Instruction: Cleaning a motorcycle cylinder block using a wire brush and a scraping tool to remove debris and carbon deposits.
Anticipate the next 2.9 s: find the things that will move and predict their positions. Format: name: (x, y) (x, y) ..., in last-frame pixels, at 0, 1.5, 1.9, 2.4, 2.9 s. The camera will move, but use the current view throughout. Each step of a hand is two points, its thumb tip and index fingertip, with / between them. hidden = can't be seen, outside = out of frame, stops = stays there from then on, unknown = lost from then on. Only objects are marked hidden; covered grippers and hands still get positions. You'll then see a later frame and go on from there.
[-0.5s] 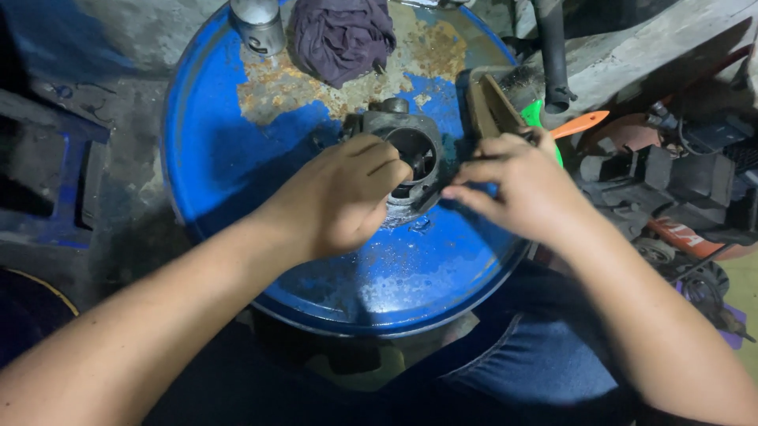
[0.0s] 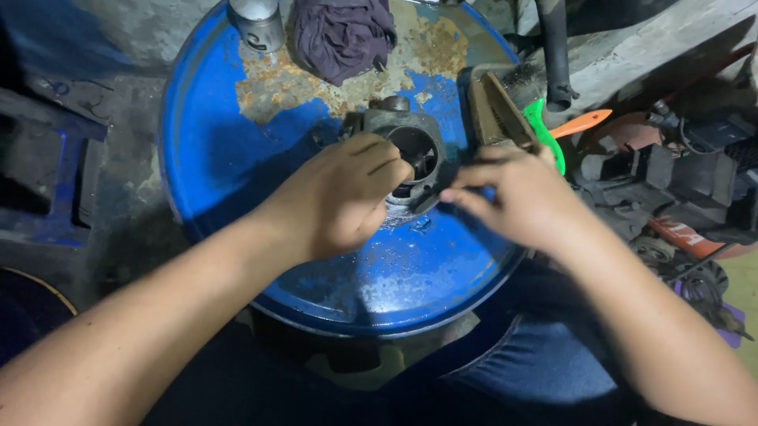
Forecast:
small dark wire brush: (429, 201) (444, 183) (448, 175) (445, 187) (406, 207)
left hand: (371, 190)/(389, 188) (373, 191)/(394, 185) (373, 191)/(393, 187) (376, 191)/(396, 183) (329, 137)/(353, 99)
right hand: (442, 204)/(449, 194) (462, 186)/(475, 172) (467, 178)/(481, 168) (463, 189)/(480, 176) (418, 215)/(439, 210)

